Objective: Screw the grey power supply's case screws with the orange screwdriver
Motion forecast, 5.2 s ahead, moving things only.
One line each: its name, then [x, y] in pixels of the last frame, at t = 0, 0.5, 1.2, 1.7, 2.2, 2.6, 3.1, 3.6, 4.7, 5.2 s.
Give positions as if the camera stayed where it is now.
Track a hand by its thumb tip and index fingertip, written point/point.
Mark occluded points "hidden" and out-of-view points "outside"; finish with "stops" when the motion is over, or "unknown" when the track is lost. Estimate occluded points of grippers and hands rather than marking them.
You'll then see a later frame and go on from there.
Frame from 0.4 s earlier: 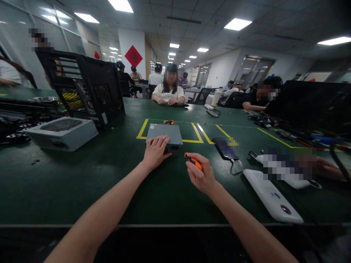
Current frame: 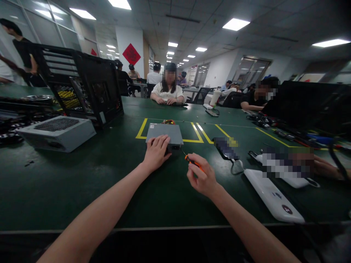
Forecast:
left hand: [170, 152]/[171, 138] [169, 156]/[175, 149] [171, 158]/[180, 150] stops

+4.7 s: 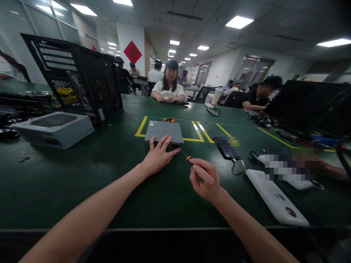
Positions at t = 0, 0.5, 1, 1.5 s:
orange and black screwdriver: [192, 162] [191, 162] [184, 160] [187, 160]
left hand: [171, 156]/[180, 149] [171, 156]/[179, 150] [170, 154]/[174, 151] [168, 152]/[172, 150]
right hand: [193, 171]/[191, 168] [191, 170]/[190, 167] [187, 170]/[182, 166] [190, 168]/[188, 163]

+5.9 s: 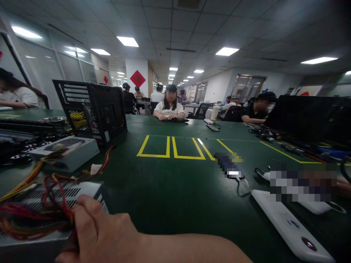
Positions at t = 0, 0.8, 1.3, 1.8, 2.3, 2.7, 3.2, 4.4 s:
grey power supply with coloured cables: [52, 219] [167, 199] [172, 161] [173, 155] stops
orange and black screwdriver: hidden hidden [198, 181] [194, 165] [192, 171] [196, 167] [203, 176] [197, 172]

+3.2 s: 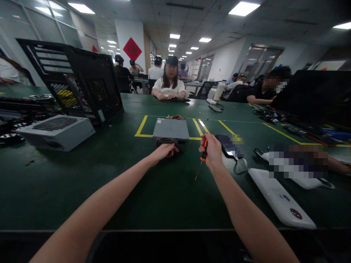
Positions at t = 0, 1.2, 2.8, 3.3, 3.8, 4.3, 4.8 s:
orange and black screwdriver: [203, 156] [198, 152] [191, 178] [182, 185] [182, 176] [181, 167] [181, 166]
left hand: [175, 144]/[178, 152] [164, 157]/[165, 156] [179, 170]/[181, 169] [174, 164]/[177, 165] [179, 150]/[181, 148] [177, 147]/[179, 143] [171, 146]/[173, 146]
right hand: [205, 132]/[203, 138] [199, 138]/[193, 146] [218, 210]/[195, 208] [184, 200]/[173, 191] [178, 202]/[176, 184] [177, 185]/[175, 173] [178, 182]/[174, 171]

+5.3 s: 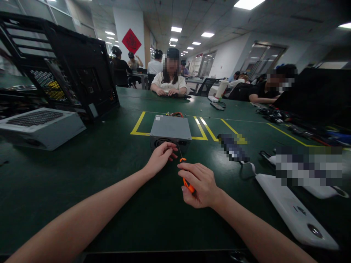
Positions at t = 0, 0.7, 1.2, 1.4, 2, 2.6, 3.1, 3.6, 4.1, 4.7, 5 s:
orange and black screwdriver: [185, 169] [170, 171] [173, 178] [178, 177] [185, 168] [185, 169] [185, 166] [186, 162] [186, 163] [190, 158] [190, 158]
right hand: [183, 187]/[178, 176] [176, 177]/[173, 173] [165, 195]/[165, 178] [171, 202]/[169, 185] [183, 182]/[179, 176] [182, 183]/[179, 176] [184, 177]/[183, 170] [184, 174]/[179, 173] [183, 174]/[178, 172] [188, 169]/[186, 164] [188, 170]/[186, 165]

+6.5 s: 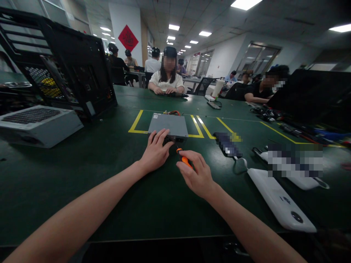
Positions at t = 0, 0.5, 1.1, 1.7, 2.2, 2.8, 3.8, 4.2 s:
orange and black screwdriver: [183, 156] [185, 154] [185, 154] [188, 160] [193, 162] [190, 162] [194, 162] [187, 167]
left hand: [167, 149]/[174, 143] [166, 148]/[174, 142] [165, 148]/[174, 141] [162, 144]/[169, 142] [158, 156]/[166, 156] [162, 156]/[165, 156] [171, 158]/[171, 158] [170, 159]/[171, 159]
right hand: [182, 166]/[177, 163] [185, 164]/[180, 160] [186, 164]/[180, 158] [188, 166]/[187, 159] [191, 161]/[195, 151] [191, 163]/[191, 152] [193, 164]/[199, 155] [188, 170]/[187, 167]

